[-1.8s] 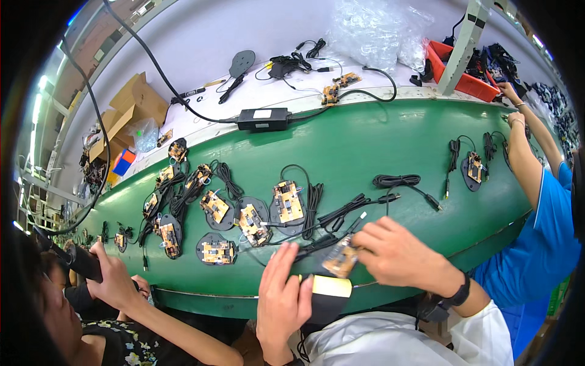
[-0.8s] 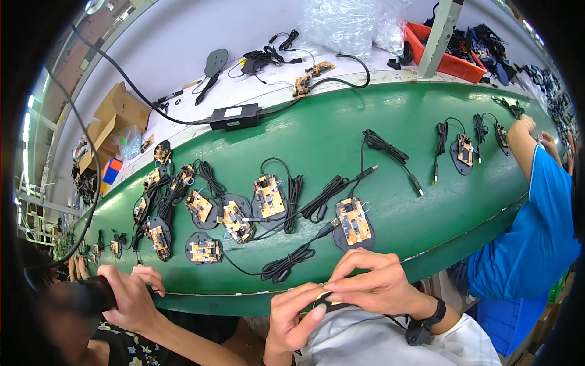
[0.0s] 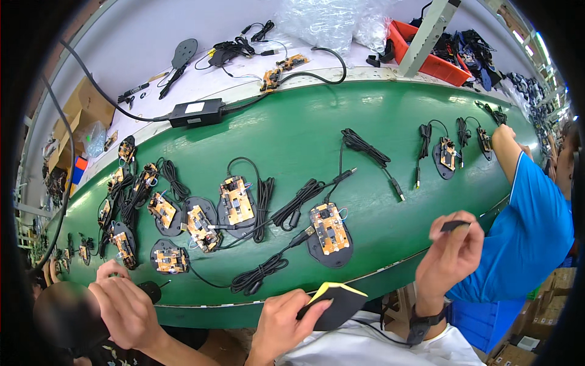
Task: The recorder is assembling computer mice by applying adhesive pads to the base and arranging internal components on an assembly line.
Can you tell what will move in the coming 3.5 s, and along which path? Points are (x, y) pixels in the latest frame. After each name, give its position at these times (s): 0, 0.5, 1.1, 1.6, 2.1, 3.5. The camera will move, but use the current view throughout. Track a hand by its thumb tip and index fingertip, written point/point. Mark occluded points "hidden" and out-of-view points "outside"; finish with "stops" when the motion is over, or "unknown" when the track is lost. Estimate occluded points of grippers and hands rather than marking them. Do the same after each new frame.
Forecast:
black adhesive pad sheet with yellow backing: (335, 305) (356, 292) (361, 285) (366, 278) (369, 276) (365, 294)
wired mouse base with circuit board: (329, 233) (329, 233) (329, 233) (337, 223) (342, 219) (364, 221)
small black adhesive pad: (454, 225) (336, 233) (341, 231) (346, 226) (352, 223) hidden
left hand: (331, 303)/(313, 307) (342, 291)/(327, 288) (346, 281)/(330, 282) (350, 276)/(334, 277) (353, 276)/(339, 273) (352, 309)/(325, 305)
right hand: (446, 224)/(436, 233) (343, 232)/(341, 226) (344, 233)/(343, 228) (350, 231)/(348, 224) (349, 218)/(357, 181) (377, 212)/(369, 197)

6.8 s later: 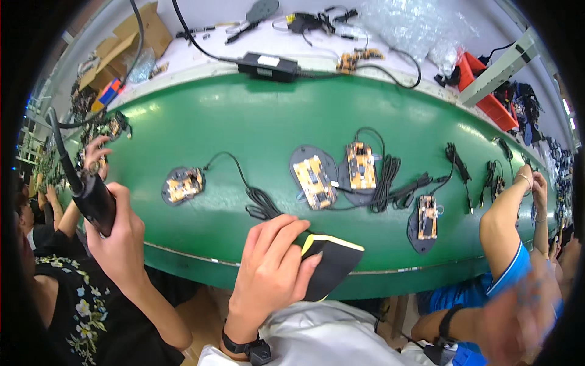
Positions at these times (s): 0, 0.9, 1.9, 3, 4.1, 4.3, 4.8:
black adhesive pad sheet with yellow backing: (327, 264) (316, 250) (322, 284) (325, 270) (301, 273) (298, 274) (296, 273)
wired mouse base with circuit board: (424, 222) (424, 229) (470, 218) stops
wired mouse base with circuit board: (359, 171) (359, 171) (372, 177) (370, 212) (386, 212) stops
wired mouse base with circuit board: (314, 178) (321, 181) (311, 218) (314, 193) (390, 190) stops
left hand: (314, 259)/(300, 250) (320, 219)/(304, 220) (309, 268)/(300, 259) (314, 247)/(302, 244) (306, 258)/(298, 258) (295, 264)/(287, 262) (293, 256)/(284, 261)
right hand: (496, 365)/(510, 333) (416, 208)/(402, 179) (378, 208)/(378, 190) (362, 245)/(375, 216) (334, 263)/(344, 243) (331, 264)/(340, 248) (325, 265)/(335, 251)

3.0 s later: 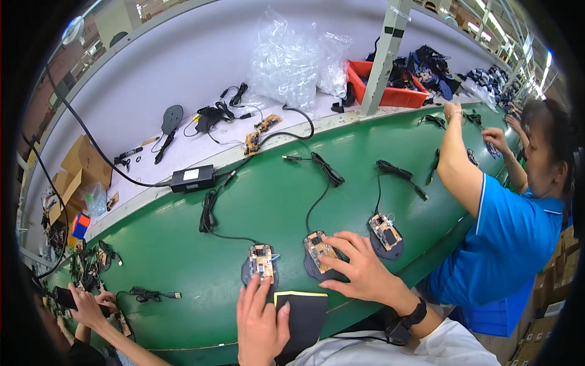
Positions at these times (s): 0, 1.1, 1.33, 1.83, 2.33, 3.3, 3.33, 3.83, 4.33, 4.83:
black adhesive pad sheet with yellow backing: (301, 318) (280, 329) (280, 331) (276, 331) (302, 324) (346, 309) (348, 307) (363, 300) (373, 293) (376, 292)
wired mouse base with circuit board: (321, 255) (335, 248) (335, 248) (335, 248) (335, 248) (355, 234) (357, 232) (344, 246) (349, 241) (349, 241)
wired mouse base with circuit board: (261, 268) (319, 235) stops
small black adhesive pad: hidden hidden hidden hidden hidden (375, 191) (372, 191) (363, 217) (352, 246) (357, 248)
left hand: (283, 306)/(273, 308) (278, 317)/(273, 319) (272, 324)/(268, 325) (267, 320)/(262, 326) (277, 309)/(272, 303) (350, 304)/(343, 296) (349, 303)/(342, 295) (362, 300)/(351, 294) (369, 291)/(353, 291) (372, 290)/(356, 291)
right hand: (326, 285)/(322, 259) (301, 312)/(297, 297) (299, 314)/(295, 301) (295, 317)/(293, 305) (306, 306)/(305, 297) (366, 238)/(371, 197) (366, 240)/(370, 199) (364, 243)/(365, 224) (357, 242)/(353, 236) (359, 247)/(356, 242)

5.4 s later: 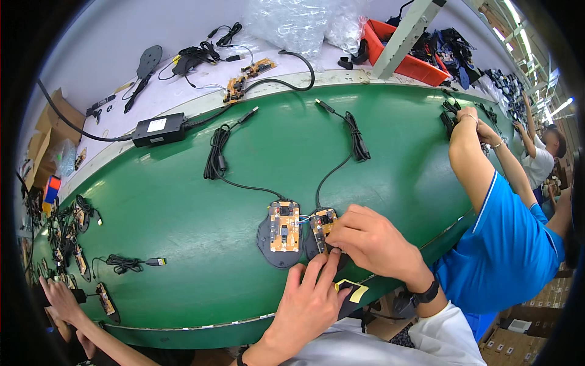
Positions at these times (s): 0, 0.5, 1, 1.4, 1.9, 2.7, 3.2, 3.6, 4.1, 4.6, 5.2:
black adhesive pad sheet with yellow backing: (349, 297) (352, 299) (352, 299) (299, 297) (293, 298) (286, 313) (284, 303) (266, 312) (270, 309) (321, 305) (325, 295)
wired mouse base with circuit board: (324, 233) (333, 234) (341, 232) (377, 186) (394, 179) stops
wired mouse base with circuit board: (282, 233) (282, 233) (282, 233) (282, 233) (264, 242) (299, 224) stops
small black adhesive pad: (334, 243) (339, 238) (345, 240) (385, 212) (434, 172) stops
small black adhesive pad: hidden hidden hidden hidden hidden hidden hidden hidden hidden (339, 232) (325, 238)
left hand: (344, 293)/(321, 291) (347, 295)/(325, 290) (345, 299)/(328, 290) (290, 288)/(276, 277) (277, 298)/(266, 284) (282, 309)/(271, 302) (282, 294)/(279, 283) (260, 294)/(257, 293) (262, 287)/(256, 294) (318, 300)/(313, 294) (319, 280)/(307, 279)
right hand: (338, 248)/(330, 237) (340, 239)/(338, 203) (355, 248)/(354, 214) (358, 210)/(367, 184) (280, 274)/(271, 246) (529, 213)/(528, 219) (306, 299)/(300, 271) (280, 297)/(282, 289) (285, 295)/(287, 289) (336, 237)/(338, 227) (317, 234)/(313, 229)

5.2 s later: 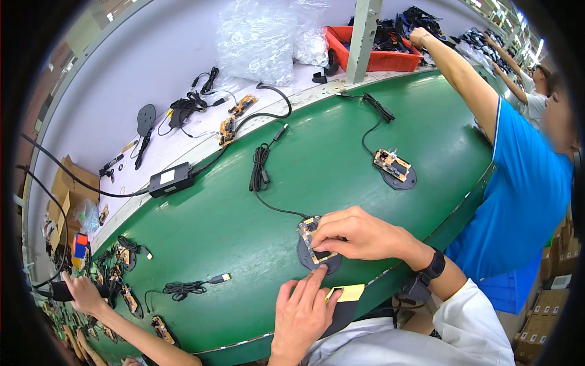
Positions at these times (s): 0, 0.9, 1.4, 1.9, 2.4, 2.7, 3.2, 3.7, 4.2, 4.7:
black adhesive pad sheet with yellow backing: (343, 306) (349, 302) (355, 300) (359, 304) (368, 300) (373, 298) (353, 348) (334, 341) (305, 337) (284, 325)
wired mouse base with circuit board: (317, 244) (317, 244) (317, 244) (317, 244) (337, 233) (347, 227) (341, 238) stops
small black adhesive pad: (322, 251) (334, 245) (336, 241) (342, 235) (351, 233) (348, 235) (327, 254) stops
left hand: (336, 292)/(323, 293) (345, 285)/(331, 285) (350, 281)/(335, 282) (353, 286)/(336, 286) (361, 279)/(343, 280) (367, 282)/(348, 283) (347, 344)/(339, 341) (329, 339)/(317, 337) (305, 329)/(291, 332) (271, 272)/(274, 281)
right hand: (322, 248)/(318, 244) (330, 245)/(326, 241) (334, 238)/(329, 229) (339, 242)/(329, 202) (348, 225)/(344, 193) (362, 232)/(350, 201) (394, 235)/(391, 212) (516, 363)/outside (298, 328)/(298, 300) (294, 287)/(304, 281)

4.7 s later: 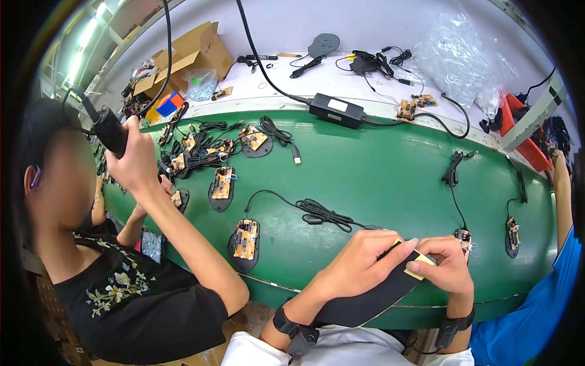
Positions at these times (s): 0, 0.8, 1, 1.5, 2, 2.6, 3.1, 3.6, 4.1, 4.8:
black adhesive pad sheet with yellow backing: (377, 292) (373, 289) (373, 288) (368, 290) (364, 292) (375, 301) (340, 300) (350, 299) (364, 311) (393, 313)
wired mouse base with circuit board: (244, 244) (244, 244) (244, 244) (244, 244) (244, 244) (244, 244) (304, 254) (343, 257) (363, 262) (408, 257)
left hand: (410, 246)/(398, 253) (391, 249)/(383, 257) (389, 247)/(381, 255) (393, 252)/(392, 253) (397, 255)/(392, 258) (397, 276)/(390, 277) (329, 285)/(320, 289) (338, 277)/(331, 280) (366, 294)/(354, 294) (399, 296)/(386, 293)
right hand: (407, 267)/(413, 267) (392, 275)/(392, 276) (391, 273)/(390, 274) (393, 273)/(396, 273) (393, 270)/(397, 273) (422, 264)/(422, 266) (518, 338)/(475, 358) (448, 311)/(438, 306) (357, 221)/(360, 216) (446, 232)/(444, 219)

